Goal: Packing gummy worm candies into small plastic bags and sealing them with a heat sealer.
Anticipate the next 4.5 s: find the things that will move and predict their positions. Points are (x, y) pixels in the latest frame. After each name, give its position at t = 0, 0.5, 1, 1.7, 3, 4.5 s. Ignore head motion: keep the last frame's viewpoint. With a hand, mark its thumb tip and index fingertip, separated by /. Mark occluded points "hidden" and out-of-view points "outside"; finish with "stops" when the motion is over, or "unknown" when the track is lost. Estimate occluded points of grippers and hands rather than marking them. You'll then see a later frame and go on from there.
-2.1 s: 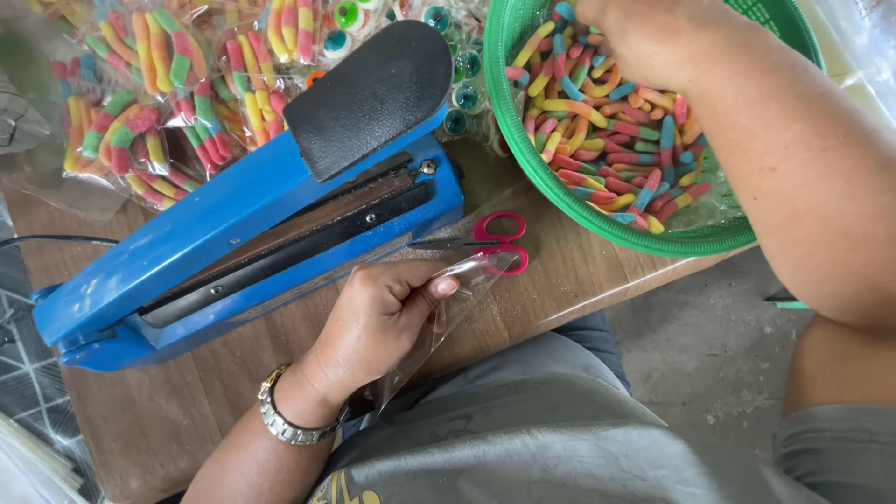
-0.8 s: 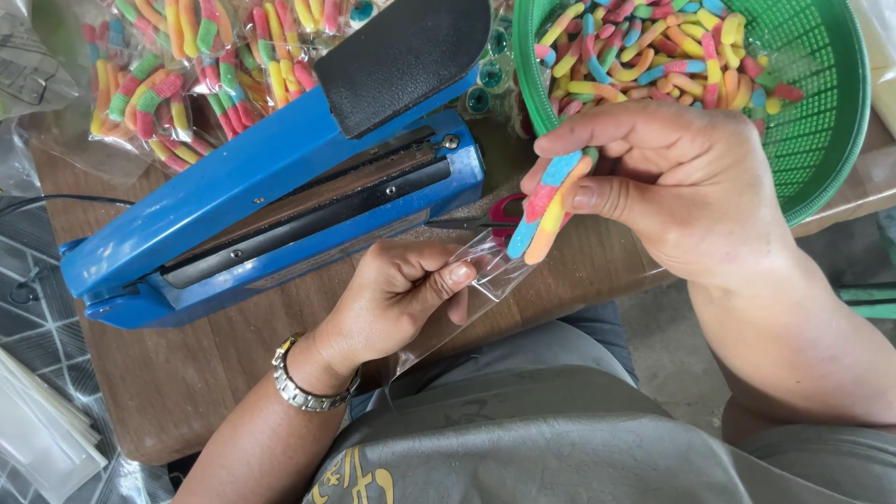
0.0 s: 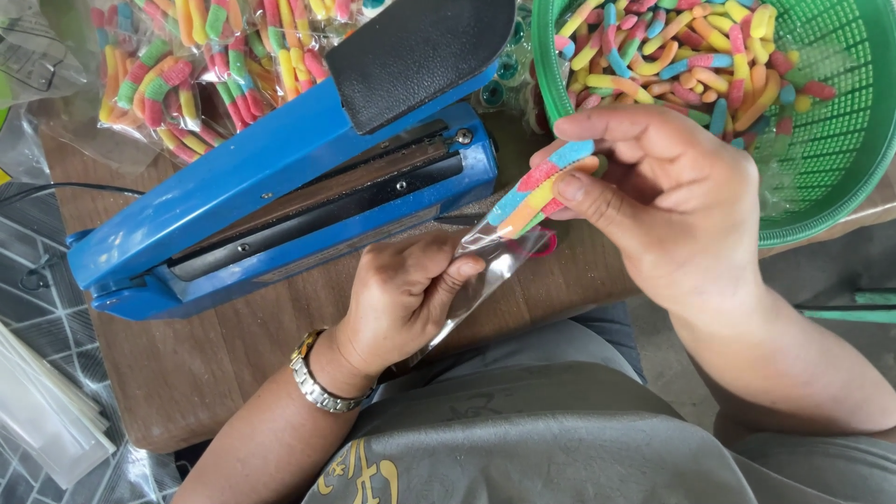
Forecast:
long clear plastic bag: (473, 287) (457, 283) (456, 287) (460, 277) (505, 261) (514, 199)
bunch of blue, orange and green gummy worms: (538, 192) (491, 236) (477, 239) (469, 250) (508, 263) (484, 288)
left hand: (475, 266)/(453, 283) (492, 275)/(493, 243) (481, 264)/(489, 233) (491, 269)/(491, 230) (499, 288)/(509, 262) (493, 318)/(464, 327)
right hand: (559, 185)/(567, 128) (500, 239)/(492, 211) (502, 215)/(482, 211) (487, 224)/(462, 224) (535, 260)/(578, 276) (506, 245)/(510, 244)

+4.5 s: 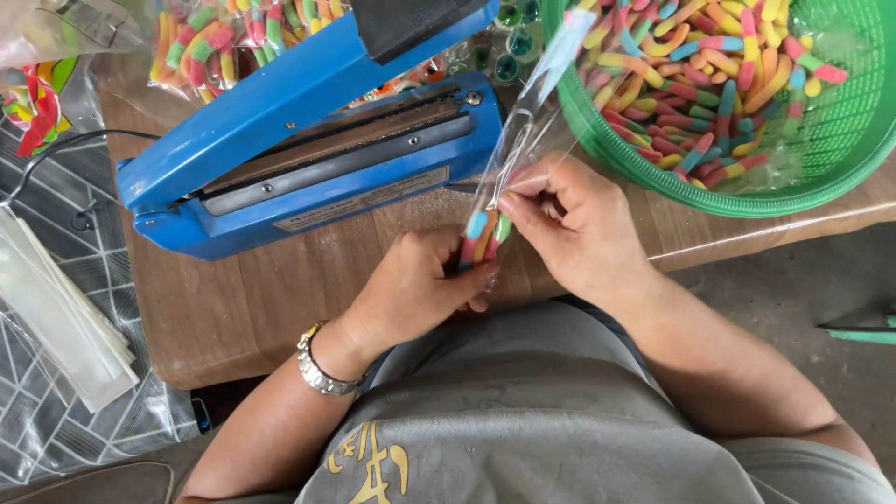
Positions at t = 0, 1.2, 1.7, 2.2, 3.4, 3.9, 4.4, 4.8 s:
long clear plastic bag: (515, 154) (353, 164) (359, 173) (365, 178) stops
bunch of blue, orange and green gummy worms: (483, 238) (361, 188) (363, 189) (369, 197) stops
blue heat sealer arm with black handle: (301, 91) (301, 91) (329, 133) (325, 141) stops
left hand: (491, 273)/(463, 278) (383, 204)/(411, 223) (380, 205)/(408, 223) (405, 258)/(406, 294) (393, 256)/(417, 248) (385, 272)/(405, 236) (382, 276)/(414, 264) (384, 277)/(416, 268)
right hand: (506, 199)/(509, 197) (364, 284)/(366, 202) outside (409, 19)/(441, 33) (413, 25)/(437, 34) (413, 29)/(434, 30) (412, 27)/(436, 32) (412, 31)/(435, 25)

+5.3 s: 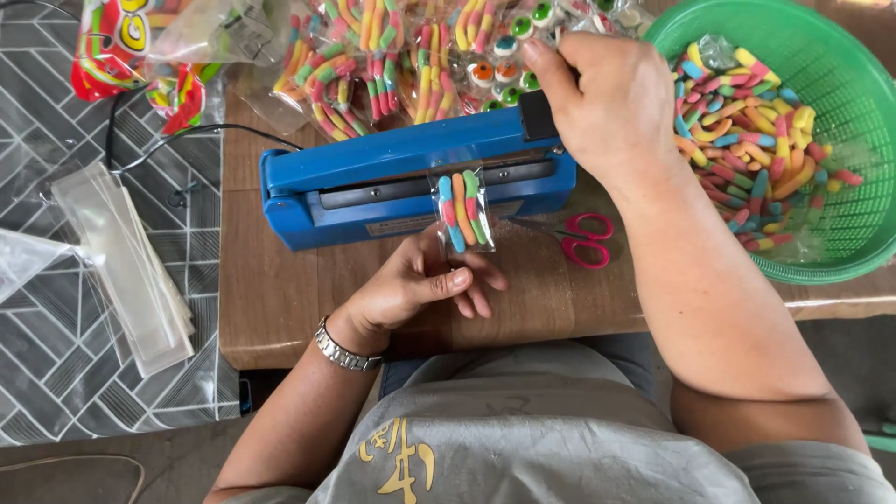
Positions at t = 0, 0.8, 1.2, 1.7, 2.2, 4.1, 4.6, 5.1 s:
long clear plastic bag: (461, 193) (454, 186) (451, 192) (450, 188) (450, 189) (464, 206) (465, 210) (465, 213)
bunch of blue, orange and green gummy worms: (462, 210) (460, 208) (455, 210) (456, 207) (456, 209) (469, 236) stops
blue heat sealer arm with black handle: (434, 147) (446, 116) (446, 116) (446, 116) (446, 116) (446, 116) (425, 142) (419, 158)
left hand: (471, 278)/(491, 265) (474, 282)/(488, 249) (477, 284)/(485, 270) (474, 281)/(486, 246) (472, 279)/(484, 247) (477, 272)/(494, 276) stops
right hand: (528, 48)/(586, 100) (472, 237)/(475, 158) (434, 240)/(430, 160) (455, 233)/(460, 149) (446, 239)/(447, 152) unknown

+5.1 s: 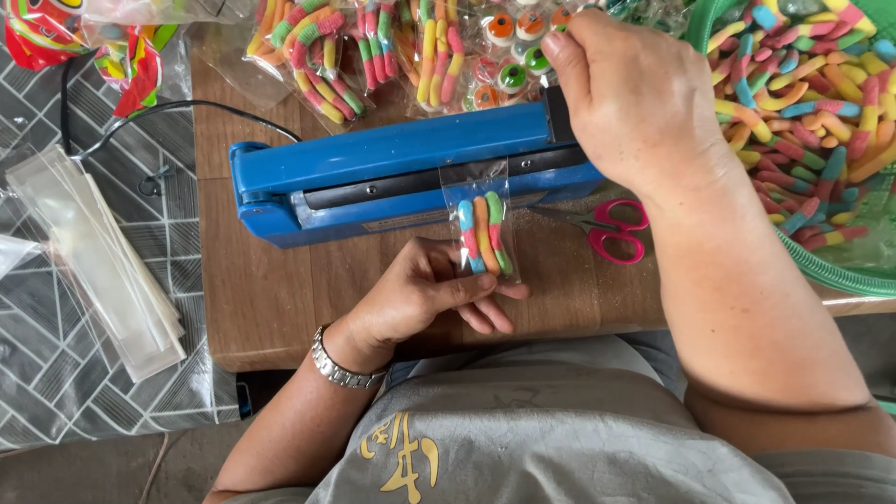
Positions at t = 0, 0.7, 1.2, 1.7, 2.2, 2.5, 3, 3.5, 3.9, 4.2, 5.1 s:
long clear plastic bag: (479, 206) (479, 201) (481, 200) (481, 199) (479, 194) (480, 199) (478, 199) (477, 183) (475, 187) (464, 186) (478, 187)
blue heat sealer arm with black handle: (423, 146) (423, 145) (425, 143) (425, 140) (422, 138) (425, 137) (433, 126) (459, 95) stops
left hand: (495, 278)/(514, 286) (495, 274)/(513, 264) (500, 280)/(507, 280) (504, 276)/(510, 271) (499, 271)/(509, 264) (502, 275)/(507, 267) (501, 288)/(517, 255) (498, 286)/(515, 234) (496, 288)/(513, 232) (496, 288)/(503, 273) (501, 288)/(510, 251)
right hand: (553, 37)/(585, 62) (556, 42)/(577, 64) (552, 38)/(580, 82) (555, 33)/(579, 84) (551, 26)/(574, 84) (551, 31)/(573, 83) (581, 0)/(612, 70) (543, 182)/(659, 73) (487, 247)/(508, 127) (437, 251)/(482, 129) (503, 114)/(502, 100)

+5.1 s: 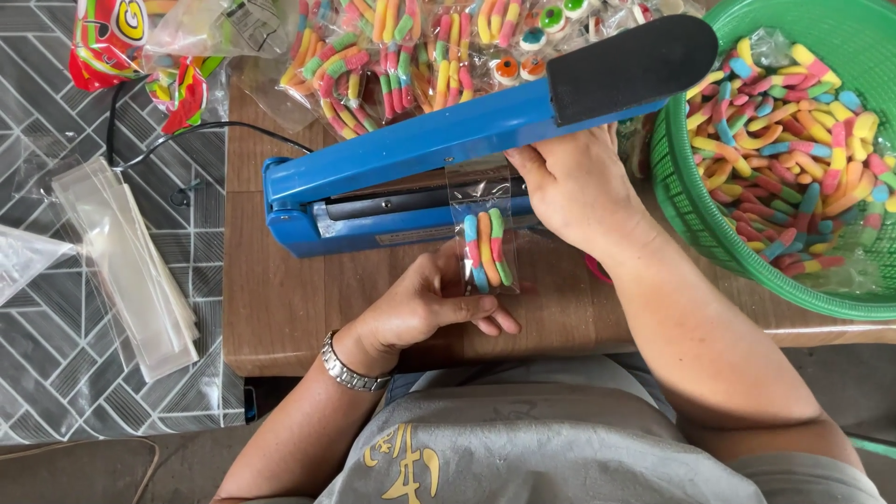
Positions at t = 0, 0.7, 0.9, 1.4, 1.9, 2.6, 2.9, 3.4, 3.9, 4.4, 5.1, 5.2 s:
long clear plastic bag: (482, 213) (481, 213) (481, 213) (474, 209) (518, 249) (557, 274) (552, 270) stops
bunch of blue, orange and green gummy worms: (486, 249) (485, 249) (485, 250) (485, 249) (518, 301) (537, 306) stops
left hand: (501, 304)/(509, 271) (499, 301)/(505, 269) (498, 302)/(503, 268) (495, 279)/(509, 271) (524, 334)/(533, 304) (572, 227)/(580, 222) (558, 232)/(560, 236) (554, 231)/(557, 236) (558, 233)/(570, 221) (555, 227)/(565, 219) (558, 234)/(569, 222) (557, 235)/(569, 222)
right hand: (505, 149)/(505, 138) (503, 162)/(497, 167) (499, 170)/(496, 174) (489, 192)/(491, 194) (537, 273)/(542, 263) (597, 206)/(602, 205) (591, 207)/(611, 227) (559, 217)/(591, 229) (874, 143)/(844, 110) (820, 148)/(832, 119) (766, 147)/(721, 113) (765, 156)/(739, 151)

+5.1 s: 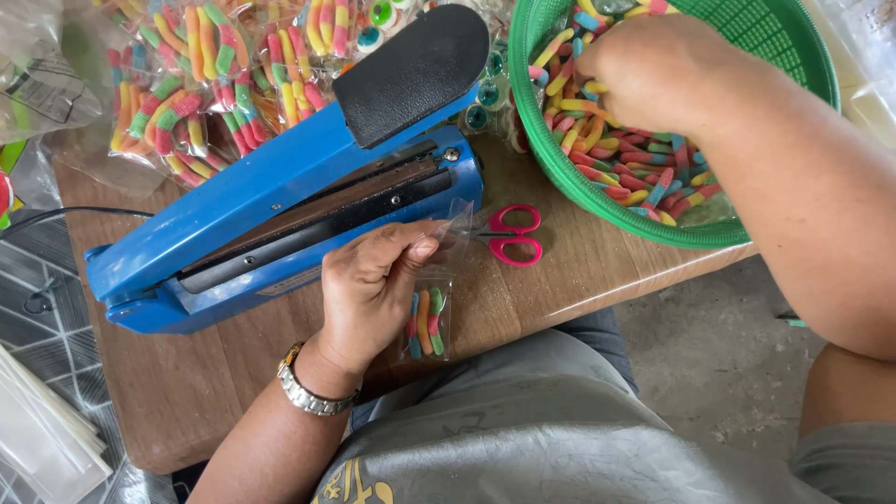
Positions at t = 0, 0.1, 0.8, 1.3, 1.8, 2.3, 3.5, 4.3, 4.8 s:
bunch of yellow and pink gummy worms: hidden hidden (623, 88) (483, 205) (464, 227) (450, 213) (433, 210) (441, 224) (441, 227)
left hand: (431, 245)/(440, 229) (432, 245)/(440, 229) (439, 245)/(451, 233) (441, 253)/(455, 238) (433, 247)/(451, 232) (433, 238)/(446, 227) (441, 246)/(430, 213) (447, 252)/(414, 193) (458, 269)/(431, 181)
right hand: (625, 96)/(580, 70) (628, 104)/(605, 105) (629, 64)/(624, 31) (517, 173)/(507, 179) (490, 210)/(486, 223) (477, 196)/(471, 194) (438, 188)/(413, 176) (439, 210)/(430, 198) (441, 196)/(436, 192)

